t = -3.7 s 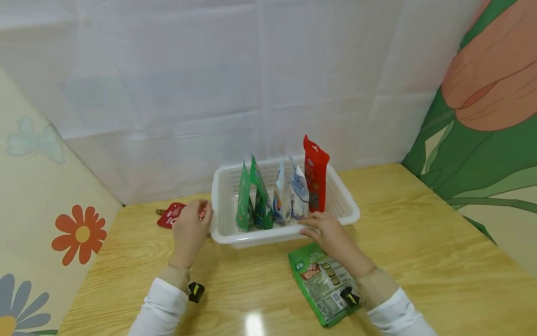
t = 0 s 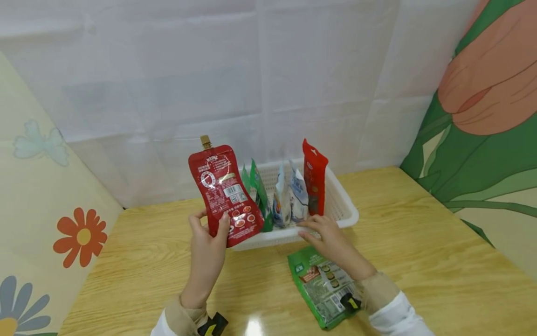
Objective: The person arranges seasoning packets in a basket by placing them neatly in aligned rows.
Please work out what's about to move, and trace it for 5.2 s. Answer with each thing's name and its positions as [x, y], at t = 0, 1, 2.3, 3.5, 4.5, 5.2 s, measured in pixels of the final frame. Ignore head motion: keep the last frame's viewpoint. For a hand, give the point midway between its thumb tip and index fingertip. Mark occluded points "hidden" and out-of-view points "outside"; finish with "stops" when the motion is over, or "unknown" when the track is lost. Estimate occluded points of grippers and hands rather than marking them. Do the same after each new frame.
red spouted ketchup pouch: [225, 195] [254, 216] [194, 189] [237, 178] [240, 177] [241, 186]
left hand: [230, 212] [273, 224] [219, 197] [244, 188] [245, 192] [248, 203]
right hand: [307, 230] [295, 231] [304, 233] stops

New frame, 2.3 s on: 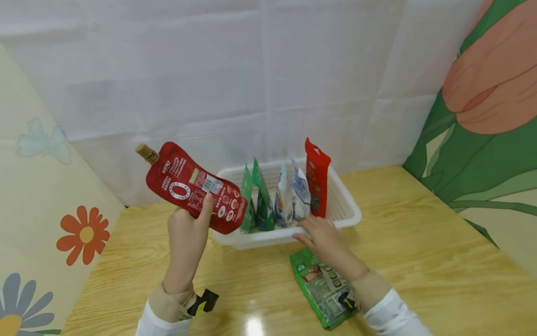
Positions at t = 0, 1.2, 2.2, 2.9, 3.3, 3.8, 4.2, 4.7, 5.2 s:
red spouted ketchup pouch: [196, 188] [239, 177] [243, 177] [243, 185] [245, 189] [242, 191] [242, 191] [240, 194] [239, 188]
left hand: [221, 196] [246, 187] [247, 191] [250, 202] [252, 208] [252, 205] [253, 208] [252, 211] [269, 205]

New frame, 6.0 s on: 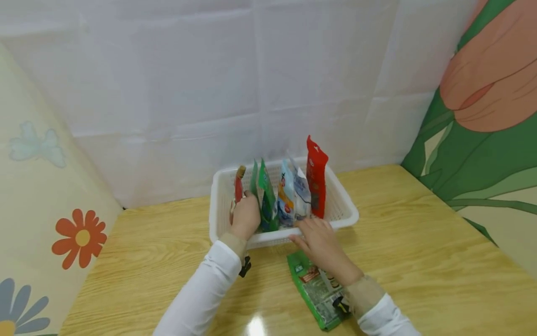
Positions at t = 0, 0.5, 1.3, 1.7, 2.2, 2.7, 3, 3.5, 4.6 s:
left hand: [260, 199] [260, 207] [248, 209] [247, 200] [257, 213] [266, 202] [264, 207] [262, 215] [261, 220]

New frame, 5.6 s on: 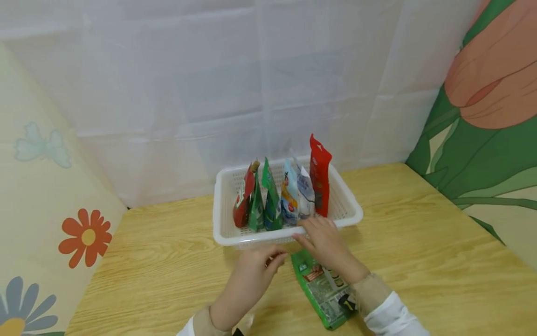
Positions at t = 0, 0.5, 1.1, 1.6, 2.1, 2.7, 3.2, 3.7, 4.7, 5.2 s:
light green seasoning packet: [326, 287] [326, 287] [326, 286] [316, 284] [312, 288] [308, 292] [303, 298] [278, 253] [272, 245] [236, 226]
left hand: [298, 255] [303, 273] [307, 275] [304, 264] [312, 275] [304, 274] [300, 278] [273, 245] [282, 246] [244, 228]
right hand: [306, 232] [306, 232] [307, 231] [307, 231] [306, 231] [307, 229] [341, 228] [327, 251] [317, 233] [312, 226]

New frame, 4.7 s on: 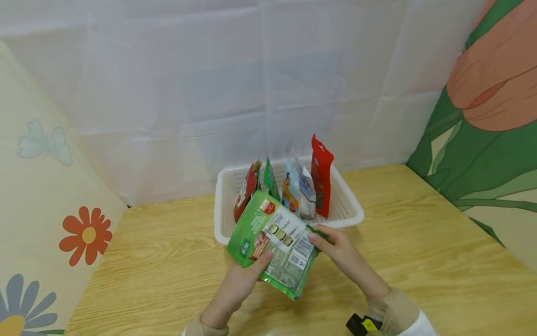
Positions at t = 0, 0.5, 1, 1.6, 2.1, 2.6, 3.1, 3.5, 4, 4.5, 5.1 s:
light green seasoning packet: [274, 245] [238, 226] [197, 204] [216, 188] [229, 183] [239, 186] stops
left hand: [283, 246] [246, 228] [202, 204] [224, 195] [239, 188] [244, 191] [247, 196] [247, 198] [250, 193] stops
right hand: [318, 233] [314, 226] [307, 231] stops

